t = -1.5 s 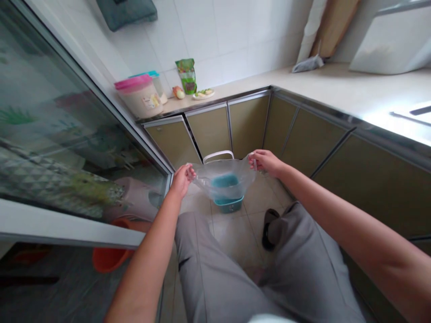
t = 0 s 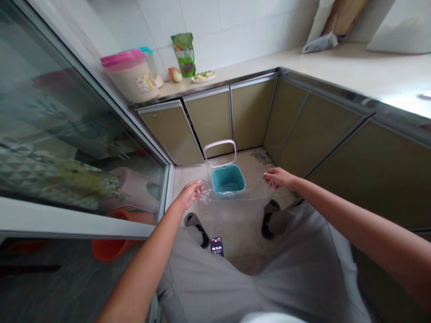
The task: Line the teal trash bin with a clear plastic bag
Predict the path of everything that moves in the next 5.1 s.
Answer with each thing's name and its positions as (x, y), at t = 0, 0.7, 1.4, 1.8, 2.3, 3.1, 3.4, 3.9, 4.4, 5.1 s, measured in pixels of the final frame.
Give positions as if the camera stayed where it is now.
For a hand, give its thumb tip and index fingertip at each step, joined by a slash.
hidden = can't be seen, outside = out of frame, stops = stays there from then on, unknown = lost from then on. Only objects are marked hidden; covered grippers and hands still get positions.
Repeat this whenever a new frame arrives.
white hinged bin rim: (220, 153) (220, 153) (220, 153) (218, 153) (220, 156) (226, 179) stops
left hand: (202, 183)/(202, 184) (208, 191)/(205, 185) (209, 190)/(206, 185) (210, 192)/(209, 185) (210, 191)/(210, 186) (219, 187)/(214, 191) (222, 209)/(217, 211) (178, 149)/(190, 166) (184, 134)/(194, 148) (212, 184)/(206, 183)
right hand: (261, 176)/(265, 180) (252, 178)/(254, 179) (230, 143)/(231, 131) (229, 152)/(228, 150) (229, 151)/(229, 148) (242, 192)/(246, 197) (246, 202)/(252, 209) (258, 126)/(259, 149) (245, 123)/(244, 141) (235, 183)/(240, 186)

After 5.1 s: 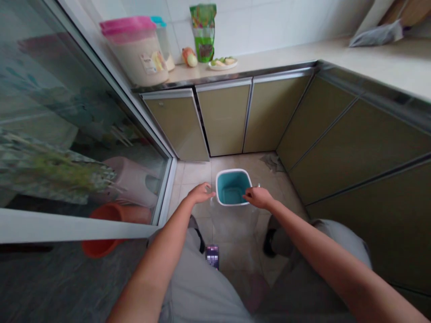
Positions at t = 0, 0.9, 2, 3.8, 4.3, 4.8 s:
clear plastic bag: (235, 220) hidden (230, 219) (238, 233) (243, 252) (251, 282)
white hinged bin rim: (234, 187) (234, 187) (226, 159) (231, 161) stops
right hand: (244, 197)/(250, 201) (244, 206)/(238, 202) (237, 150)/(233, 146) (261, 205)/(263, 208) unknown

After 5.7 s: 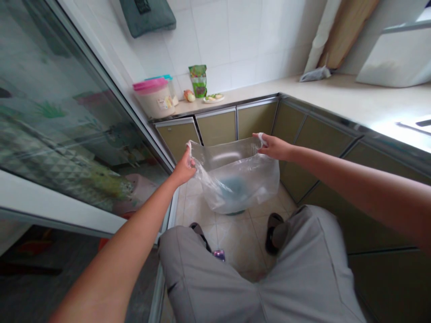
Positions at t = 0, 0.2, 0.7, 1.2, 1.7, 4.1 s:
clear plastic bag: (234, 177) (231, 172) (227, 170) (230, 186) stops
right hand: (257, 151)/(253, 135) (257, 153)/(255, 133) (258, 167)/(256, 147) (260, 186)/(254, 174) (256, 180)/(255, 174) (231, 185)/(231, 186)

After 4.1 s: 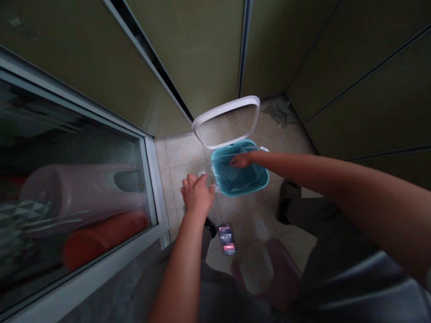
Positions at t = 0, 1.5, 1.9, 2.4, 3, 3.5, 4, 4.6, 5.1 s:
white hinged bin rim: (226, 123) (226, 123) (226, 123) (226, 123) (226, 123) (226, 123) (226, 123) (241, 173) (240, 148)
left hand: (211, 185)/(207, 175) (232, 198)/(231, 198) (230, 199)/(230, 195) (225, 200)/(226, 200) (220, 199)/(221, 200) (213, 176)/(210, 174) (214, 171)/(209, 165) (239, 200)/(238, 197) (226, 155)/(227, 155)
right hand: (234, 159)/(234, 160) (265, 189)/(261, 188) (268, 188)/(264, 188) (269, 188)/(265, 188) (272, 183)/(269, 184) (266, 157)/(263, 159) (263, 151)/(262, 152) (276, 167)/(273, 165) (265, 178)/(266, 176)

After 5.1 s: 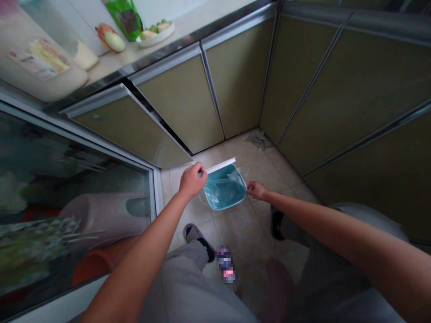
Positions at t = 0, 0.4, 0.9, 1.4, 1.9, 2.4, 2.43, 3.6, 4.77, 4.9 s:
white hinged bin rim: (217, 168) (210, 151) (210, 154) (208, 153) (208, 153) (208, 153) (208, 153) (208, 153) (209, 154) (212, 157)
left hand: (204, 172)/(205, 172) (191, 143)/(192, 143) (191, 148)/(192, 147) (214, 185)/(216, 182) (207, 183)/(208, 184) (205, 178)/(202, 178) (206, 178)/(202, 177) (200, 177)/(201, 178) (193, 167)/(196, 168) (193, 169)/(196, 170)
right hand: (246, 191)/(247, 190) (247, 192)/(247, 191) (246, 188)/(249, 187) (244, 176)/(241, 174) (238, 171)/(237, 172) (237, 163)/(237, 164) (237, 163)/(237, 164) (231, 163)/(232, 160) (236, 152)/(233, 151) (237, 150)/(232, 150)

